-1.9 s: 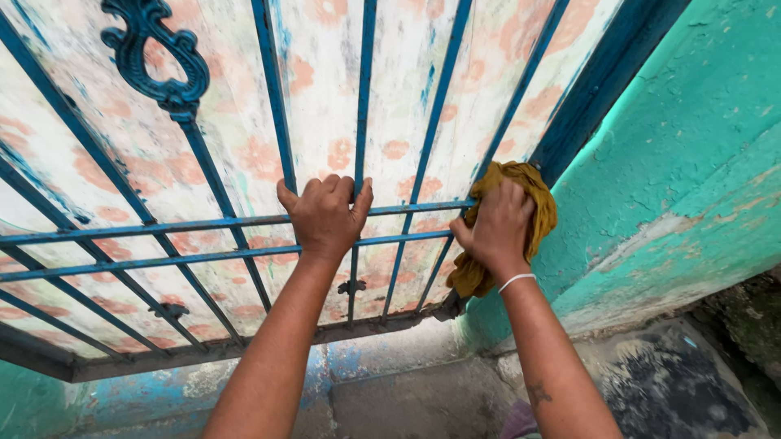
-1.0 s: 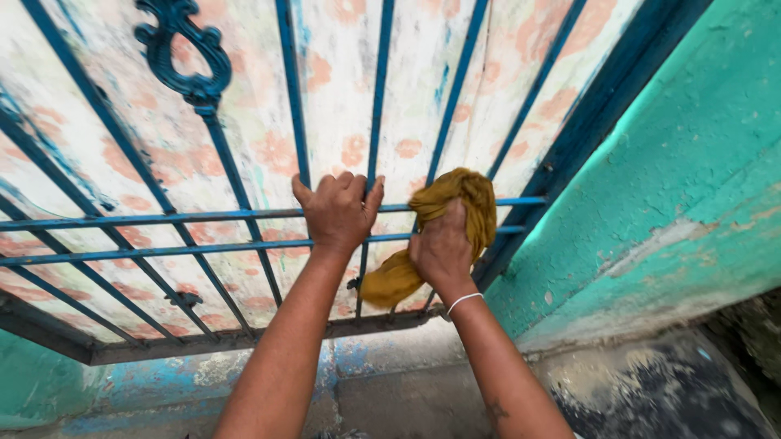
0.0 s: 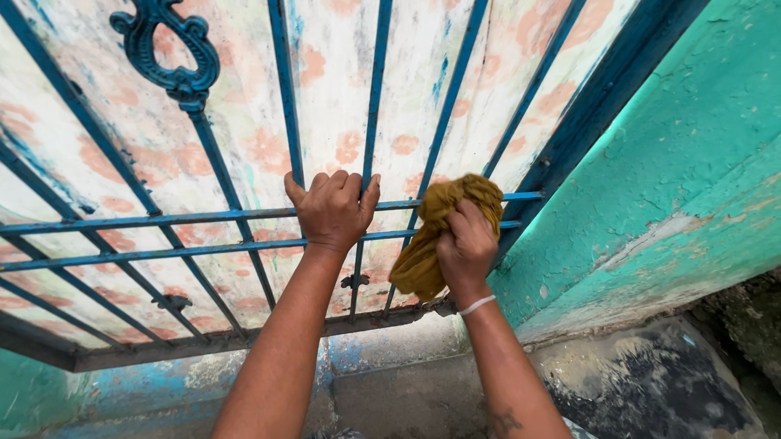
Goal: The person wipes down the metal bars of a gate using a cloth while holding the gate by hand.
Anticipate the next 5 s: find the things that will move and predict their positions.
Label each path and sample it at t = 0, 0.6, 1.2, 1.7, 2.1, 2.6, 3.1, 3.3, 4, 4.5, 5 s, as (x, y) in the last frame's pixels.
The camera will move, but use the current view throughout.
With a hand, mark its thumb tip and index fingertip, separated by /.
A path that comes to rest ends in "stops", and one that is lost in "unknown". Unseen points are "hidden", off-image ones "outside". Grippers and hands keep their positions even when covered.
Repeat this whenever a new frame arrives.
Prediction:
mustard yellow cloth: (447, 229) (523, 216) (483, 243) (450, 251) (422, 251) (376, 248) (324, 230) (267, 257) (317, 251) (248, 255) (355, 241)
left hand: (374, 176)/(356, 192) (373, 177)/(355, 193) (372, 177)/(355, 192) (376, 194)/(361, 195) (263, 227)/(197, 191) (250, 260)/(205, 198) (240, 259)/(211, 203) (229, 260)/(200, 203) (209, 253)/(203, 207) (213, 254)/(190, 213) (209, 253)/(194, 215)
right hand: (454, 227)/(451, 213) (503, 226)/(514, 205) (509, 229)/(513, 207) (479, 223)/(485, 198) (439, 235)/(441, 208) (398, 228)/(392, 215) (300, 223)/(297, 219) (245, 233)/(240, 225) (299, 228)/(294, 215) (241, 230)/(233, 217) (340, 220)/(339, 209)

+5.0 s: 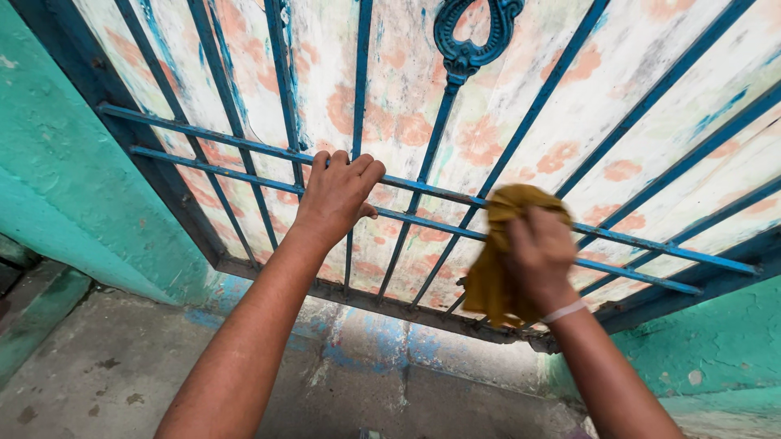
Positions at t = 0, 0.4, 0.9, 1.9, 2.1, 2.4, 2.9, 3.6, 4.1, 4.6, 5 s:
mustard yellow cloth: (515, 250) (412, 226) (543, 253) (491, 249) (528, 250) (454, 241) (461, 248) (519, 251) (429, 245) (561, 273) (429, 231)
right hand: (505, 223)/(510, 212) (398, 197)/(397, 179) (533, 234)/(545, 220) (500, 225)/(507, 212) (529, 230)/(533, 215) (443, 209)/(444, 190) (473, 223)/(473, 206) (493, 237)/(497, 222) (445, 213)/(451, 197) (570, 249)/(589, 234) (415, 201)/(422, 191)

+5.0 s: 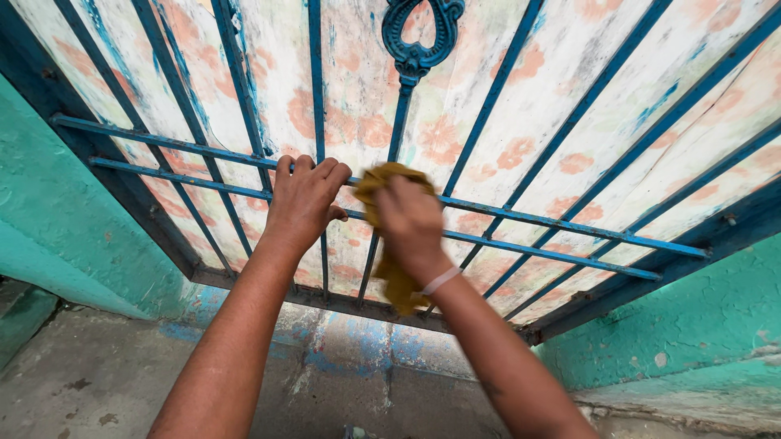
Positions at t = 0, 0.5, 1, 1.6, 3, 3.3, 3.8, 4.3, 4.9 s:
mustard yellow cloth: (397, 229) (490, 259) (611, 274) (379, 219) (602, 261) (464, 248) (371, 245) (422, 287) (271, 327)
left hand: (340, 216)/(341, 175) (341, 216)/(343, 176) (339, 216)/(341, 176) (333, 214)/(337, 176) (339, 216)/(341, 176) (336, 215)/(337, 176) (333, 213)/(341, 171) (310, 314)/(317, 267) (276, 361)/(252, 331)
right hand: (382, 200)/(387, 190) (513, 235)/(522, 222) (622, 254)/(646, 235) (361, 197)/(366, 192) (601, 252)/(642, 240) (446, 233)/(471, 216) (389, 230)/(393, 201) (435, 267)/(431, 232) (279, 286)/(262, 263)

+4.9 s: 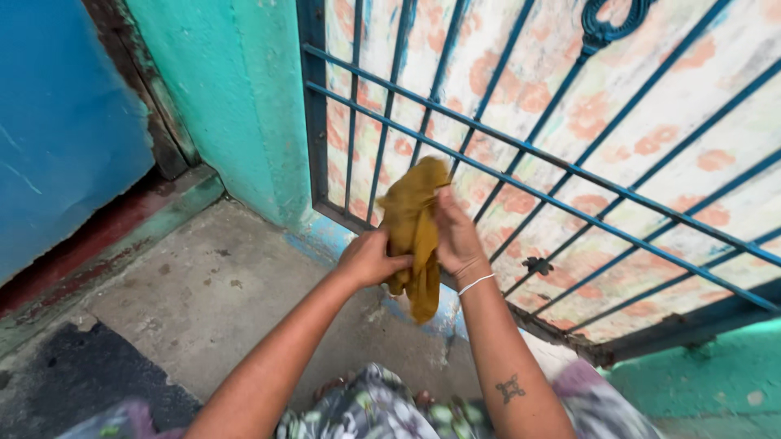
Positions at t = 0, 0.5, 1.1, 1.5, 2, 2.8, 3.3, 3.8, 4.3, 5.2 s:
mustard yellow cloth: (415, 229) (325, 118) (296, 45) (297, 46) (363, 79) (312, 75) (393, 132) (351, 120) (401, 146) (426, 181)
left hand: (410, 258)/(393, 233) (332, 124)/(316, 111) (317, 27)/(297, 30) (327, 37)/(304, 43) (396, 70)/(376, 68) (341, 63)/(331, 58) (436, 136)/(432, 128) (362, 99)/(372, 97) (438, 149)/(426, 134) (455, 191)/(444, 191)
right hand: (441, 194)/(425, 178) (529, 169)/(539, 154) (560, 153)/(570, 147) (556, 156)/(573, 142) (565, 187)/(585, 154) (605, 201)/(660, 160) (609, 198)/(663, 164) (601, 202)/(653, 162) (606, 200)/(653, 166) (616, 195)/(660, 166)

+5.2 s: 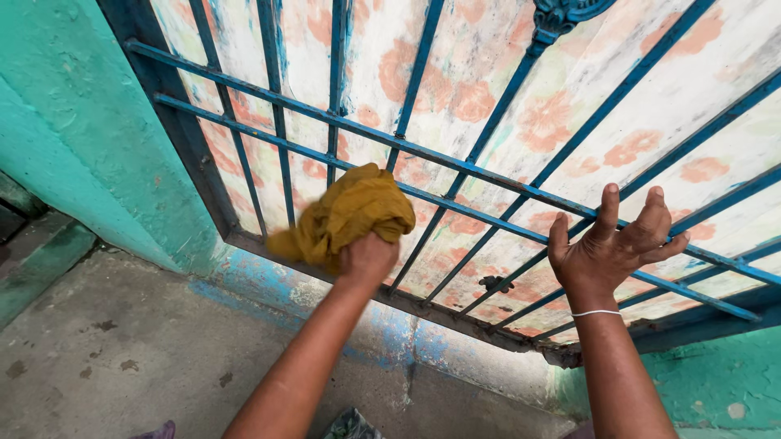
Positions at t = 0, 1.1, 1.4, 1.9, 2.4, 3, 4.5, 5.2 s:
mustard yellow cloth: (348, 217) (355, 212) (356, 227) (363, 242) (371, 233) (385, 235) (430, 245) (437, 250)
left hand: (384, 225)/(371, 224) (385, 211)/(377, 196) (392, 205)/(376, 177) (425, 246)/(422, 222) (413, 223)/(401, 193) (424, 217)/(417, 194) (464, 240)/(452, 217) (471, 258)/(468, 228)

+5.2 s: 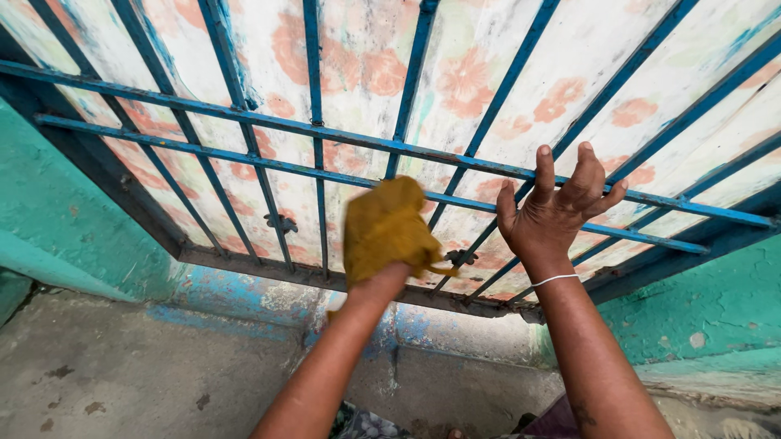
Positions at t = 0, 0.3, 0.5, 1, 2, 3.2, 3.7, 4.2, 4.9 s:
mustard yellow cloth: (388, 232) (395, 241) (382, 249) (336, 292) (515, 219) (545, 236) (641, 73) (585, 118) (548, 228)
left hand: (424, 235)/(418, 205) (415, 249)/(413, 215) (387, 257)/(394, 231) (314, 263)/(326, 250) (318, 192)/(317, 110) (305, 179)/(331, 102) (303, 185)/(330, 110) (305, 182)/(335, 109) (310, 178)/(341, 105)
right hand: (508, 184)/(543, 149) (506, 189)/(544, 152) (432, 249)/(474, 203) (414, 291)/(410, 273) (448, 153)/(488, 161) (631, 128)/(660, 100) outside outside (548, 216)/(595, 182)

